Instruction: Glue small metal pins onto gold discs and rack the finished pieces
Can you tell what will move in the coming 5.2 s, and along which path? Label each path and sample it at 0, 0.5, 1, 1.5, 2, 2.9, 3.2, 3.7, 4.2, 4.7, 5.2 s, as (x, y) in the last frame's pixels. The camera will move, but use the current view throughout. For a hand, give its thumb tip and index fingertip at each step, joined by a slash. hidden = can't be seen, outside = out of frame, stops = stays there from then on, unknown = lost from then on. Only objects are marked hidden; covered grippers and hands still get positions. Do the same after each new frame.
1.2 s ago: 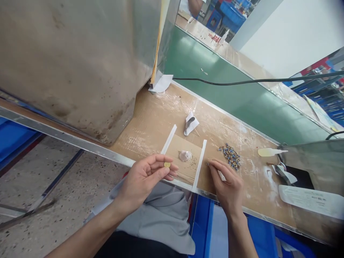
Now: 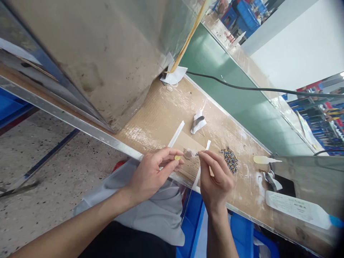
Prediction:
small gold disc: (177, 158) (178, 158) (178, 158) (178, 158) (183, 166) (186, 172) (186, 173) (187, 176) (189, 179) (196, 183) (210, 198)
small metal pin: (196, 154) (199, 155) (200, 154) (200, 155) (190, 168) (191, 172) (190, 174) (188, 180) (189, 181) (197, 190) (211, 206)
left hand: (181, 160)/(185, 155) (181, 160)/(184, 155) (181, 161)/(185, 155) (181, 161)/(185, 156) (184, 171)/(189, 161) (187, 175)/(194, 165) (186, 175)/(195, 168) (187, 178)/(195, 174) (187, 179)/(199, 179) (193, 184)/(198, 186) (205, 199)/(204, 198)
right hand: (204, 159)/(197, 155) (206, 158)/(202, 154) (206, 157)/(201, 154) (207, 157)/(203, 154) (197, 172)/(196, 169) (197, 177)/(194, 175) (197, 181)/(195, 178) (194, 190)/(192, 186) (190, 192)/(189, 190) (202, 186)/(201, 185) (217, 202)/(221, 202)

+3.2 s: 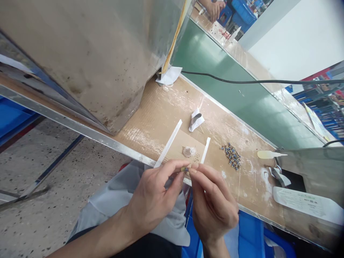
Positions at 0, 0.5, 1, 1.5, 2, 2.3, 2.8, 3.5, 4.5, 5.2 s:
small gold disc: (183, 170) (184, 173) (186, 175) (194, 179) (210, 195) (219, 207) (228, 221) (243, 246) (245, 252) (242, 248)
small metal pin: (187, 171) (185, 176) (187, 177) (195, 186) (211, 202) (219, 216) (230, 229) (249, 251) outside (251, 256)
left hand: (183, 172)/(192, 164) (184, 174)/(192, 170) (184, 175)/(196, 175) (191, 181)/(197, 182) (205, 196)/(204, 195) (217, 212)/(209, 208) (217, 219)/(208, 220) (242, 249)/outside (243, 253)/outside (239, 256)/outside
right hand: (195, 177)/(190, 174) (192, 186)/(187, 182) (189, 189)/(185, 185) (201, 182)/(199, 181) (217, 198)/(220, 198) (224, 219)/(226, 215) (220, 203)/(218, 209) (244, 250)/(255, 249) outside (242, 252)/(250, 250)

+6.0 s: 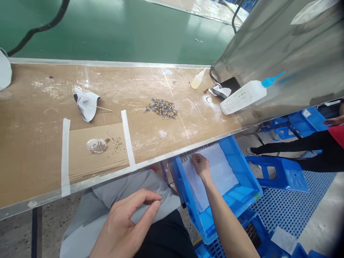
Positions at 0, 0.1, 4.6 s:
left hand: (159, 200)/(161, 204) (158, 200)/(160, 204) outside/(8, 224)
right hand: (190, 155)/(192, 156) (190, 155)/(192, 156) (138, 141)/(134, 141)

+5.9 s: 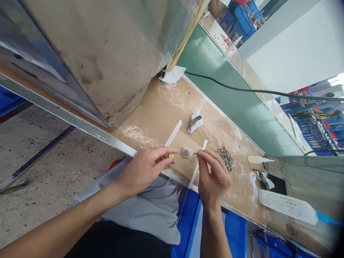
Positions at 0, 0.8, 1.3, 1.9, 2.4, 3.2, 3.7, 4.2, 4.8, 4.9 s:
small gold disc: (171, 156) (172, 156) (172, 156) (183, 171) (184, 173) (184, 175) (185, 175) (184, 179) (187, 177) (189, 177)
small metal pin: (195, 153) (197, 153) (197, 153) (188, 172) (189, 174) (189, 175) (189, 178) (187, 181) (188, 182) (190, 183)
left hand: (173, 158)/(180, 153) (173, 159)/(178, 156) (173, 158)/(179, 155) (183, 175)/(191, 166) (184, 177)/(193, 168) (183, 177)/(193, 172) (183, 179)/(192, 173) (184, 181)/(190, 182) (187, 179)/(193, 178) (187, 179)/(192, 183)
right hand: (202, 156)/(198, 154) (204, 156)/(200, 153) (205, 155)/(201, 153) (193, 174)/(193, 173) (194, 176)/(194, 176) (195, 180)/(194, 179) (195, 185)/(193, 185) (191, 193)/(189, 191) (190, 194)/(188, 192) (189, 196)/(189, 194)

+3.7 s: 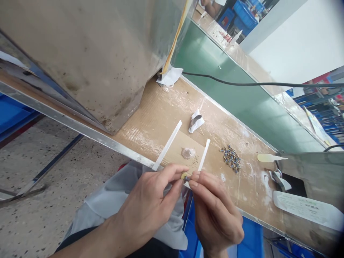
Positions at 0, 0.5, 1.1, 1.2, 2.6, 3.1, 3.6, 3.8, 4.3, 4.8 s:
small gold disc: (184, 176) (183, 180) (186, 178) (188, 178) (207, 189) (223, 201) hidden hidden hidden hidden
small metal pin: (188, 178) (186, 182) (187, 183) (189, 184) (209, 197) (224, 207) hidden hidden hidden hidden
left hand: (182, 180)/(191, 174) (183, 182)/(189, 183) (186, 180)/(192, 179) (186, 180)/(192, 184) (200, 190)/(205, 198) (220, 203)/(217, 207) (219, 220)/(211, 216) (213, 218)/(207, 215) (207, 216)/(202, 214) (199, 208)/(197, 214)
right hand: (195, 187)/(190, 186) (191, 195)/(186, 193) (190, 195)/(185, 193) (189, 197)/(186, 195) (210, 192)/(212, 193) (225, 208)/(232, 205) (227, 216)/(223, 212) (216, 206)/(214, 208) (214, 204)/(211, 205) (254, 216)/(246, 212)

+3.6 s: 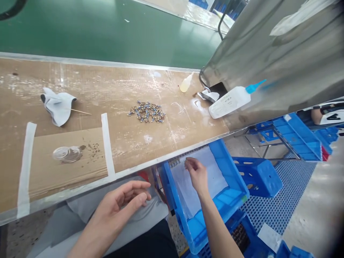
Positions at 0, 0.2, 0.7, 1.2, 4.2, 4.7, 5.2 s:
left hand: (148, 192)/(152, 188) (141, 195)/(146, 192) (135, 199)/(140, 197) (124, 200)/(135, 201) unknown
right hand: (186, 163)/(185, 161) (184, 158)/(185, 160) (182, 158)/(183, 160) (192, 150)/(190, 150) (120, 150)/(119, 148) (46, 168)/(34, 169) (46, 164)/(31, 167)

